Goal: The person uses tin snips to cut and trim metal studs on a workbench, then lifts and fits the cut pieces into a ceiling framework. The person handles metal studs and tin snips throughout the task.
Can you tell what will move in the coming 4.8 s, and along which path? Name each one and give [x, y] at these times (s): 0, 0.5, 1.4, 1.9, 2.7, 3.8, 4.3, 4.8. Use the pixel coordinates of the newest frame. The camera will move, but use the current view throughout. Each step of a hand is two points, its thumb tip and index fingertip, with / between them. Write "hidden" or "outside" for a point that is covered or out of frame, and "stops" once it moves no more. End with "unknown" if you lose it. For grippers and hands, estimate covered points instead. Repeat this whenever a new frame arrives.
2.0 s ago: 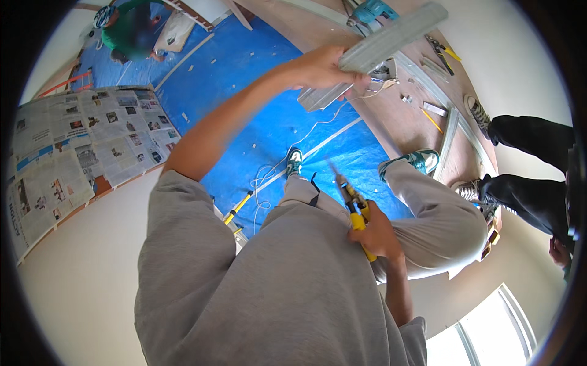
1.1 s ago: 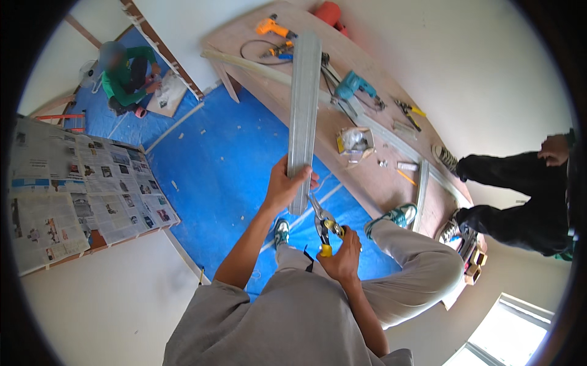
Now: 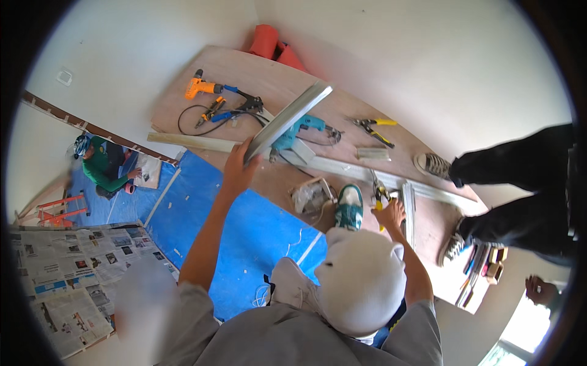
short silver metal stud: [284, 121] outside hidden hidden hidden hidden hidden hidden
yellow-handled tin snips: [380, 194] [394, 83] hidden hidden hidden hidden hidden hidden
left hand: [262, 155]/[251, 135] outside unknown
right hand: [371, 212]/[392, 200] [400, 72]/[396, 82] unknown

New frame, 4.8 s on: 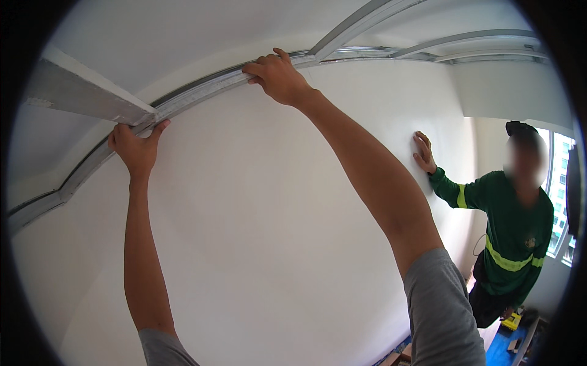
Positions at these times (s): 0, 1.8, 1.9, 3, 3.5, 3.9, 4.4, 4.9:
short silver metal stud: [225, 83] [212, 95] [213, 95] [221, 90] [223, 88] [233, 83] [240, 79] [242, 82]
left hand: [166, 121]/[133, 118] [176, 125]/[143, 115] [176, 125]/[144, 115] [178, 120]/[145, 116] [160, 116]/[122, 122] [195, 111]/[182, 83] [192, 104]/[184, 92] [206, 103]/[198, 88]
right hand: [253, 78]/[246, 73] [209, 104]/[206, 96] [208, 104]/[205, 96] [205, 104]/[196, 93] [202, 103]/[189, 93] [198, 105]/[190, 94] [274, 53]/[313, 10] [283, 87]/[284, 57]

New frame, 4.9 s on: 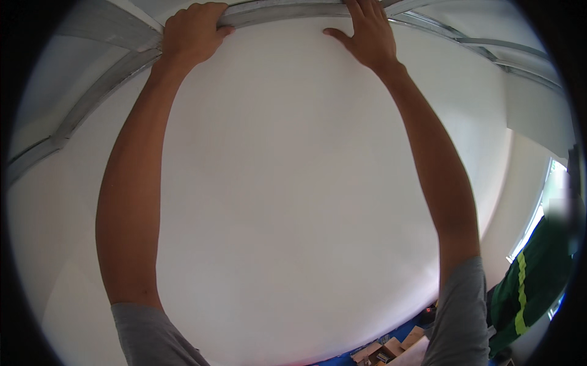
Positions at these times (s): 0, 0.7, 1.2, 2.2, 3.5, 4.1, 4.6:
short silver metal stud: [280, 9] [326, 20] [325, 19] [332, 17] [332, 18] [328, 19] [318, 17]
left hand: [226, 30]/[218, 12] [289, 40]/[282, 23] [276, 32]/[238, 21] [268, 32]/[239, 17] [271, 17]/[276, 1] [265, 21]/[268, 17] [265, 30]/[271, 14]
right hand: [333, 25]/outside [364, 26]/[364, 11] [361, 25]/[360, 1] [284, 24]/[279, 17] [303, 30]/[290, 7] [364, 40]/[370, 13] [362, 23]/[360, 14]

